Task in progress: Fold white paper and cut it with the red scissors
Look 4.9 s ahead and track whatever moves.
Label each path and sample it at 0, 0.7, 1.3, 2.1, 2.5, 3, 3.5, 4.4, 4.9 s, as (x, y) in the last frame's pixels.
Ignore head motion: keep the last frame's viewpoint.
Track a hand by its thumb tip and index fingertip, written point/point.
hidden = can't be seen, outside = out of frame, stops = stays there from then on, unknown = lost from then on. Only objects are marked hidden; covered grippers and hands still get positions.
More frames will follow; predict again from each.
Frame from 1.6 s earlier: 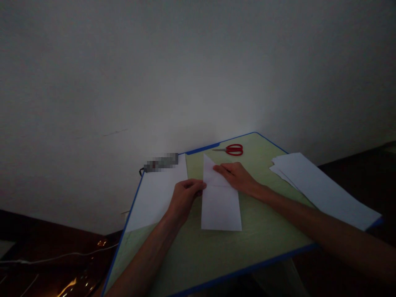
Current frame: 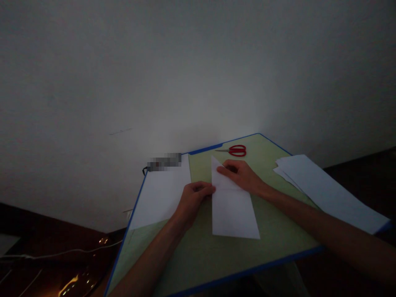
folded white paper: (233, 203) (238, 216) (244, 218) (219, 205) (207, 193) (240, 201) (238, 210) (243, 206) (244, 203)
left hand: (217, 188)/(215, 191) (210, 178)/(207, 184) (212, 178)/(212, 185) (192, 172)/(190, 175) (182, 168)/(179, 174) (202, 177)/(198, 175) (210, 194)/(213, 196) (200, 195)/(202, 196) (197, 192)/(198, 193)
right hand: (217, 168)/(225, 176) (213, 181)/(217, 187) (213, 181)/(216, 185) (219, 182)/(222, 184) (225, 176)/(227, 179) (219, 179)/(220, 182) (215, 193)/(215, 194) (220, 186)/(220, 188) (223, 181)/(224, 184)

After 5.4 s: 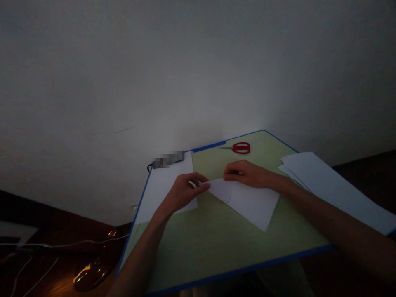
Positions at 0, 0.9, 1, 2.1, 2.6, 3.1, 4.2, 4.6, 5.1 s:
folded white paper: (245, 199) (238, 205) (237, 203) (232, 195) (231, 193) (233, 191) (225, 200) (223, 195) (220, 184)
left hand: (208, 185)/(208, 184) (206, 184)/(205, 186) (205, 184)/(204, 186) (210, 190)/(211, 180) (213, 200)/(215, 177) (207, 184)/(207, 177) (215, 184)/(212, 177) (218, 187)/(216, 180) (214, 182)/(212, 176)
right hand: (224, 178)/(226, 181) (230, 181)/(230, 183) (232, 180)/(233, 181) (226, 178)/(219, 172) (226, 178)/(220, 175) (224, 171)/(226, 176) (220, 180)/(217, 169) (220, 177)/(218, 170) (221, 169)/(218, 167)

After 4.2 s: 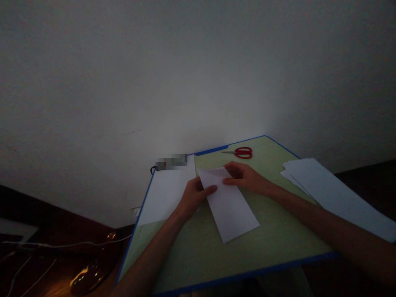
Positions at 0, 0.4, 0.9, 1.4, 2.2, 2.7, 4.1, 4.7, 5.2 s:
folded white paper: (228, 203) (226, 198) (223, 187) (220, 191) (209, 190) (206, 195) (222, 183) (221, 182) (219, 196)
left hand: (218, 187)/(215, 181) (221, 190)/(219, 183) (217, 185)/(215, 180) (213, 181)/(212, 181) (209, 183)/(207, 168) (218, 191)/(226, 191) (212, 180)/(210, 174) (212, 178)/(210, 175) (209, 179)/(210, 178)
right hand: (223, 183)/(220, 173) (223, 180)/(221, 173) (224, 173)/(221, 170) (226, 174)/(222, 175) (232, 164)/(226, 149) (222, 182)/(220, 179) (226, 174)/(223, 168) (225, 177)/(223, 169) (233, 183)/(218, 182)

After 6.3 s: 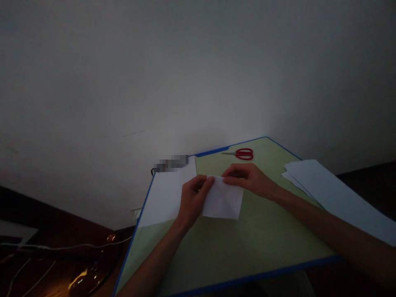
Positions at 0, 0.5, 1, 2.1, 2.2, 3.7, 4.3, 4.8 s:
folded white paper: (223, 198) (226, 208) (215, 193) (224, 188) (224, 184) (225, 184) (224, 186) (219, 187)
left hand: (215, 179)/(214, 185) (220, 183)/(218, 185) (209, 175)/(206, 177) (213, 177)/(211, 178) (211, 176)/(208, 177) (206, 173)/(208, 182) (203, 175)/(205, 181) (197, 172)/(200, 180)
right hand: (223, 181)/(224, 181) (221, 184)/(224, 187) (230, 176)/(232, 177) (225, 176)/(222, 159) (227, 173)/(225, 157) (228, 168)/(228, 171) (227, 166)/(228, 174) (229, 168)/(229, 175)

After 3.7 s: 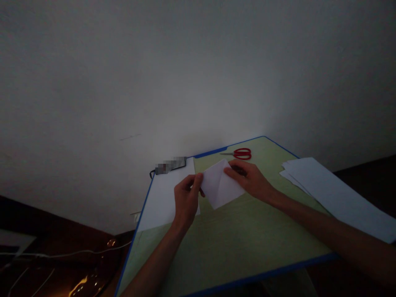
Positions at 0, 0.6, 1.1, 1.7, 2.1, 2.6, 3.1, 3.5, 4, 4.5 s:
folded white paper: (222, 185) (221, 188) (216, 189) (215, 188) (215, 189) (219, 189) (213, 181) (214, 176) (213, 175) (208, 176)
left hand: (203, 175)/(205, 184) (200, 177)/(202, 183) (194, 174)/(198, 182) (193, 174)/(196, 181) (194, 173)/(197, 180) (198, 176)/(199, 189) (201, 174)/(201, 181) (208, 176)/(199, 177) (203, 176)/(199, 172) (205, 181)/(203, 176)
right hand: (224, 169)/(224, 172) (224, 167)/(225, 175) (226, 169)/(225, 176) (227, 170)/(226, 174) (227, 170)/(225, 175) (225, 172)/(225, 170) (218, 178)/(222, 162) (221, 174)/(221, 162) (223, 175)/(220, 165) (225, 191)/(212, 185)

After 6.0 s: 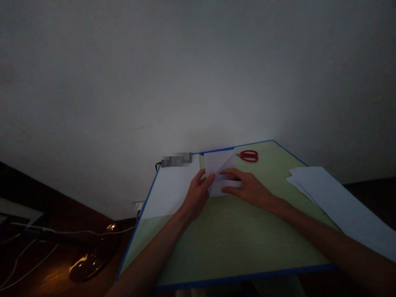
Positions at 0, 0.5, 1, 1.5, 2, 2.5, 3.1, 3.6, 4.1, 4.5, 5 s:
folded white paper: (221, 172) (215, 176) (209, 174) (214, 172) (217, 170) (213, 168) (217, 168) (218, 168) (219, 162) stops
left hand: (217, 174)/(216, 169) (212, 173)/(209, 167) (204, 170)/(201, 167) (209, 172)/(205, 169) (217, 176)/(211, 166) (218, 180)/(212, 169) (220, 179)/(213, 172) (218, 177)/(215, 172) (216, 174)/(210, 174) (213, 173)/(211, 175) (211, 172)/(209, 176)
right hand: (223, 189)/(219, 173) (228, 198)/(223, 199) (229, 195)/(219, 196) (222, 196)/(219, 196) (224, 185)/(229, 159) (227, 175)/(227, 170) (230, 171)/(232, 172) stops

